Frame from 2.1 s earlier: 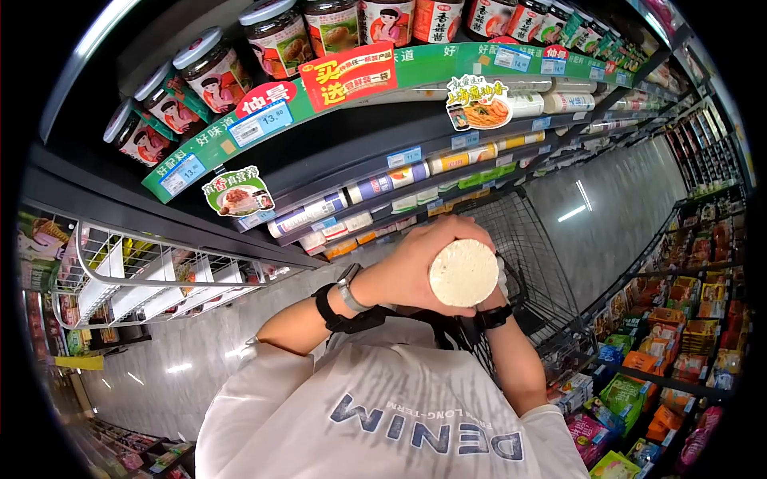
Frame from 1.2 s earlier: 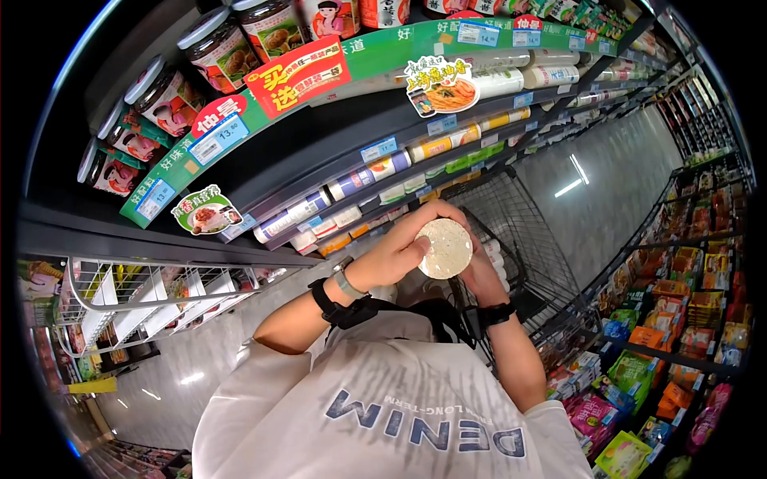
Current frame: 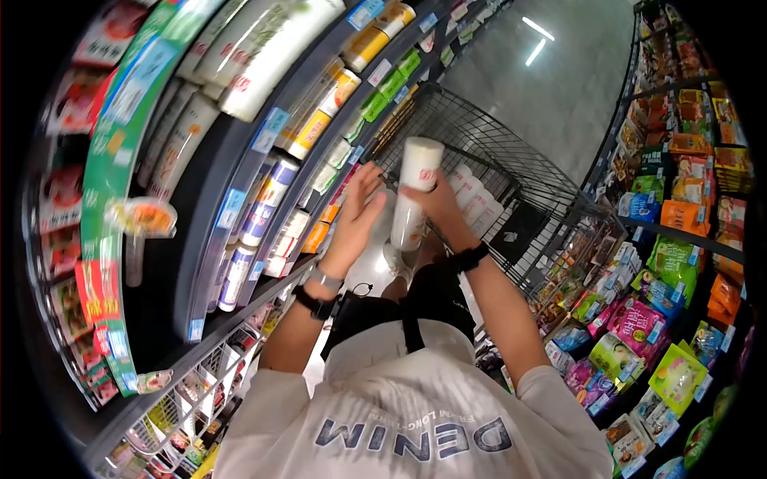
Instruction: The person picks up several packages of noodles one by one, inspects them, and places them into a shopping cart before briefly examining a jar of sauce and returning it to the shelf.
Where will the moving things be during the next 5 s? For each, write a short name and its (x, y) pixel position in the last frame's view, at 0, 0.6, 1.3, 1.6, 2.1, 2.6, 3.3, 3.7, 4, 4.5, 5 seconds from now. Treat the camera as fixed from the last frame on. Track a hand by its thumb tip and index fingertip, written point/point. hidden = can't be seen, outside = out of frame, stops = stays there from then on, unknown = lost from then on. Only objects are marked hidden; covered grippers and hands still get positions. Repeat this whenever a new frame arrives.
white noodle roll with orange lettering: (415, 194) (436, 165) (445, 175) stops
white noodle roll with orange lettering: (182, 146) (182, 146) (182, 146) (182, 146) (185, 136) (184, 157) (291, 359) (265, 349) (236, 324) (302, 439) (322, 444)
black wire shopping cart: (497, 198) (497, 198) (489, 192) (491, 195) (499, 180) (510, 167) stops
left hand: (382, 193)/(372, 165) (340, 250)/(342, 248) (282, 255)/(285, 244) (236, 232)/(239, 222) (172, 182)/(164, 168) (176, 208)/(142, 200) (234, 348)/(223, 346) (192, 368)/(175, 265) (149, 308)/(184, 246) (326, 478)/(276, 476) outside
right hand: (401, 187)/(412, 172) (433, 165)/(444, 176) (438, 231)/(441, 232) (449, 249)/(454, 248) (468, 223)/(473, 223) (482, 213)/(491, 205) (410, 329)/(356, 257) (387, 310)/(318, 317) (349, 294)/(296, 307) (339, 266)/(286, 298) (332, 287)/(291, 291)

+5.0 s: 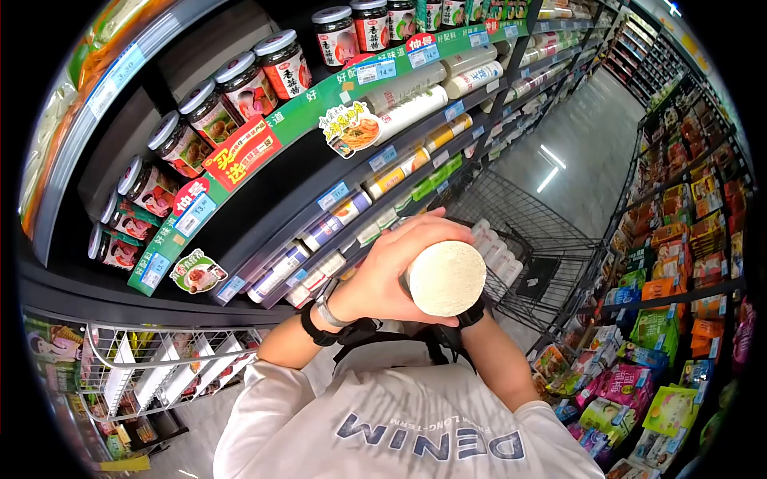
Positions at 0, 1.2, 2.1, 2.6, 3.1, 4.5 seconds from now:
white noodle roll with orange lettering: (445, 279) (488, 208) (462, 227) stops
left hand: (454, 320)/(468, 237) (471, 191)/(463, 178) (432, 205)/(422, 199) (426, 192)/(426, 186) (365, 117)/(354, 104) (415, 132)/(410, 117)
right hand: (443, 220)/(411, 222) (489, 193)/(500, 197) (467, 215)/(481, 211) (472, 216)/(480, 214) (499, 192)/(497, 198) (474, 200)/(444, 215)

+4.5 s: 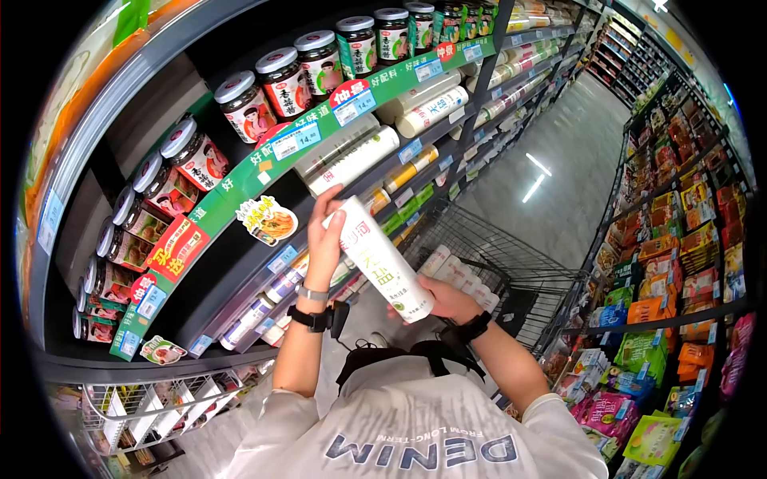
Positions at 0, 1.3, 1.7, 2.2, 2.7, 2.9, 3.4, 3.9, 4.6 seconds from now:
white noodle roll with green lettering: (378, 260) (447, 275) (430, 267) (439, 234) (448, 227) (437, 240) (423, 255) (427, 255) (452, 245)
black wire shopping cart: (491, 281) (491, 281) (491, 281) (491, 281) (487, 291) (486, 293) (484, 287) (491, 281) (511, 269)
left hand: (343, 207)/(341, 186) (404, 233)/(440, 236) (389, 225)/(422, 230) (447, 215)/(434, 209) (452, 237)/(450, 219) (443, 243)/(441, 224) (428, 259)/(422, 245) (437, 260)/(428, 258) (443, 275)/(443, 275)
right hand: (422, 265)/(390, 280) (476, 284)/(448, 298) (455, 294)/(430, 288) (446, 251)/(435, 248) (473, 296)/(474, 300) (468, 309)/(471, 314) (471, 312)/(476, 312) (479, 309)/(482, 314) (503, 297)/(506, 303)

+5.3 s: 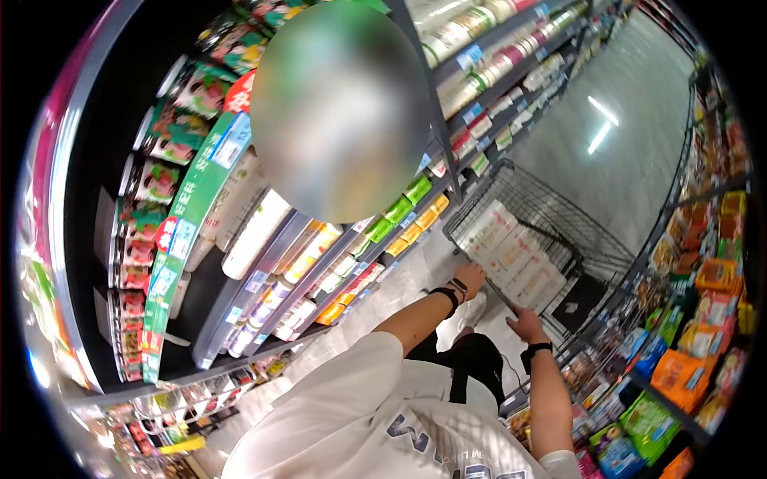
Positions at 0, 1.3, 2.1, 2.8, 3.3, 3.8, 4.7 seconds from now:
white noodle roll with green lettering: (255, 234) (249, 248) (382, 245) (524, 246) (548, 298) (545, 306) hidden
left hand: (475, 281)/(481, 272) (211, 275)/(202, 263) (324, 176)/(363, 174) (513, 193)/(512, 195) (414, 256)/(417, 265) (427, 263)/(430, 273) (224, 220)/(215, 211)
right hand: (507, 317)/(511, 302) (278, 206)/(278, 213) (397, 244)/(375, 254) (523, 255)/(531, 243) (544, 290)/(546, 300) (543, 304)/(544, 314) (482, 248)/(484, 250)

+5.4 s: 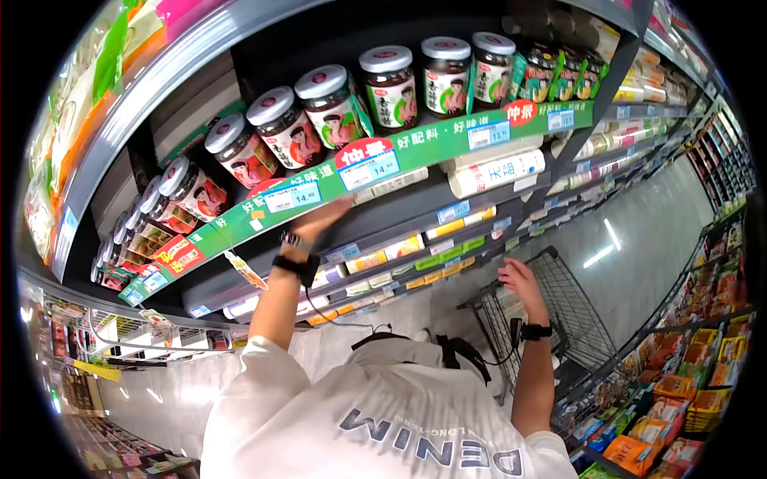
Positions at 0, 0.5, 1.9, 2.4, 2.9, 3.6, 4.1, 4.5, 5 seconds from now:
white noodle roll with green lettering: (381, 189) (418, 290) (520, 270) (571, 290) (568, 310) (542, 362) (536, 363) (530, 359) hidden
left hand: (351, 199)/(342, 175) (377, 284)/(392, 253) (537, 238)/(538, 242) (593, 266)/(586, 261) (586, 304)/(582, 296) (539, 324)/(533, 324) (530, 329)/(522, 329) (495, 308)/(493, 303) (373, 201)/(354, 174)
right hand: (508, 263)/(505, 258) (448, 312)/(439, 277) (519, 292)/(508, 278) (567, 308)/(558, 295) (562, 314)/(564, 305) (540, 354)/(539, 362) (536, 356)/(530, 369) (540, 351)/(529, 360) (557, 318)/(551, 320)

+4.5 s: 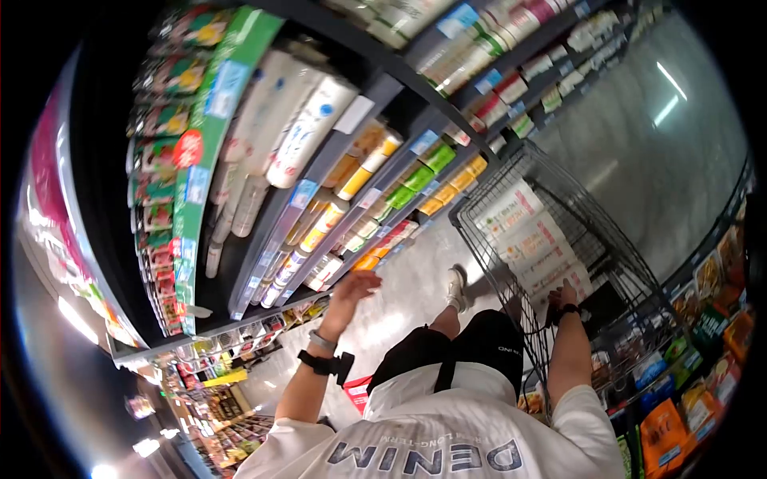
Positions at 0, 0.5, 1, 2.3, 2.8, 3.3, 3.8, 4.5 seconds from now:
white noodle roll with green lettering: (249, 206) (251, 202) (245, 226) (342, 273) (355, 260) (367, 263) (357, 268) (356, 273)
sauce jar with green label and sachet: (160, 226) (160, 226) (160, 226) (160, 222) (171, 208) (166, 213) (167, 217) (168, 207)
left hand: (366, 283)/(372, 273) (249, 222)/(234, 206) (243, 250)/(223, 234) (140, 266)/(121, 260) (142, 246)/(131, 224) (141, 251)/(125, 231) (138, 253)/(136, 249) (137, 238)/(130, 231)
right hand: (564, 273)/(556, 283) (548, 245)/(539, 247) (453, 229)/(458, 221) (353, 309)/(359, 285) (369, 298)/(381, 272) (386, 294)/(396, 272) (372, 299)/(382, 277) (370, 305)/(375, 287)

